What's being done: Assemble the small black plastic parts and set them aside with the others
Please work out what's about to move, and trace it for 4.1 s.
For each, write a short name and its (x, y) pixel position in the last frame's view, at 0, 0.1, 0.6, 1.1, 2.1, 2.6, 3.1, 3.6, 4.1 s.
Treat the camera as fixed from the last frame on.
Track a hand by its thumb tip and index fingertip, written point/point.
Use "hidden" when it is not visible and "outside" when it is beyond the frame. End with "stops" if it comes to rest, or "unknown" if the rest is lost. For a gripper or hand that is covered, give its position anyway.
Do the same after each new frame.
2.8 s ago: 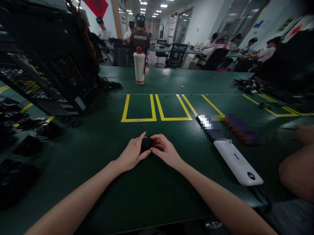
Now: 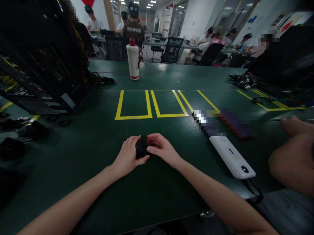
left hand: (148, 156)/(143, 137) (148, 157)/(143, 137) (147, 157)/(143, 137) (147, 157)/(143, 137) (148, 156)/(143, 135) (152, 152)/(144, 132) (150, 155)/(143, 131) (151, 155)/(143, 132) (150, 154)/(140, 129)
right hand: (149, 149)/(148, 139) (150, 145)/(148, 141) (148, 149)/(147, 143) (148, 152)/(147, 141) (150, 146)/(148, 143) (153, 142)/(151, 136) (151, 147)/(150, 139) (152, 147)/(150, 139) (152, 152)/(150, 140)

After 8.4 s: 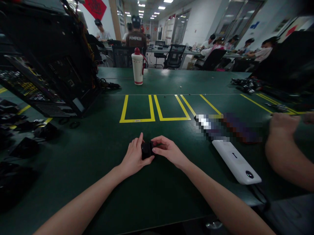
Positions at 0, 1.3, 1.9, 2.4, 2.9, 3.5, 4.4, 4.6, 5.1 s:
left hand: (153, 156)/(144, 133) (152, 157)/(142, 134) (150, 158)/(147, 141) (149, 158)/(147, 141) (149, 156)/(146, 140) (147, 154)/(141, 134) (149, 156)/(145, 142) (150, 159)/(146, 144) (147, 156)/(148, 146)

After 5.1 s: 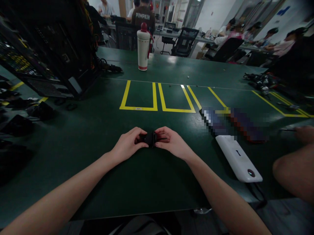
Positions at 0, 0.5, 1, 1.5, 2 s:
left hand: (147, 145)/(148, 135) (148, 148)/(152, 130) (150, 148)/(145, 139) stops

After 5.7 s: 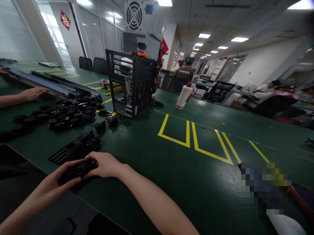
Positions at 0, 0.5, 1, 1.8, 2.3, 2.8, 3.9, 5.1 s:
small black plastic part: (78, 170) (80, 169) (71, 176) hidden hidden (109, 153) stops
slotted black plastic part: hidden hidden (75, 148) (168, 158) (187, 160) (186, 161) (185, 162) (183, 166)
left hand: (80, 177)/(83, 161) (83, 173)/(81, 159) (78, 177)/(72, 167) unknown
right hand: (82, 179)/(85, 162) (81, 180)/(83, 161) (72, 154)/(58, 150) (169, 170)/(169, 152) (194, 171)/(195, 158) (197, 167)/(192, 161) (193, 172)/(191, 162) (193, 177)/(191, 167)

